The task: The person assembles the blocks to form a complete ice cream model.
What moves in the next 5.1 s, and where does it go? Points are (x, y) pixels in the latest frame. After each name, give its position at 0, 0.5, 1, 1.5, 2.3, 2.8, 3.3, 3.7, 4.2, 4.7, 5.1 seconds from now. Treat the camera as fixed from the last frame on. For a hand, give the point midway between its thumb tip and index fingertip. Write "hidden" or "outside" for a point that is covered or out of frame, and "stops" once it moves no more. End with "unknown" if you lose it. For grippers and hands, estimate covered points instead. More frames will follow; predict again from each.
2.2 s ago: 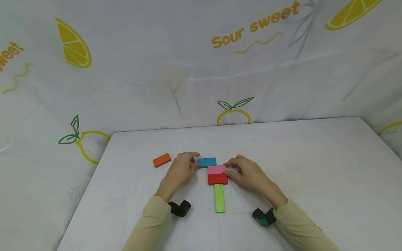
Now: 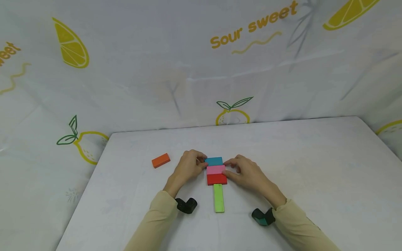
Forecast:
left hand: (212, 163) (213, 162) (214, 163) (214, 162) (214, 162) (214, 162) (213, 162) (188, 156) (158, 158) (159, 163) (160, 163)
right hand: (229, 171) (229, 172) (230, 172) (230, 172) (229, 161) stops

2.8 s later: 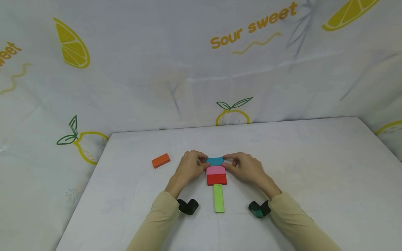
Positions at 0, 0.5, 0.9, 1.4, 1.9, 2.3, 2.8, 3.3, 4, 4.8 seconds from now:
orange block: (161, 160) (161, 160) (161, 160) (161, 160) (161, 160) (161, 160) (166, 158) (173, 157) (185, 156) (195, 155)
left hand: (214, 162) (213, 162) (188, 156) (158, 158) (159, 163) (160, 163) (165, 161) (173, 158) (185, 157) (195, 156)

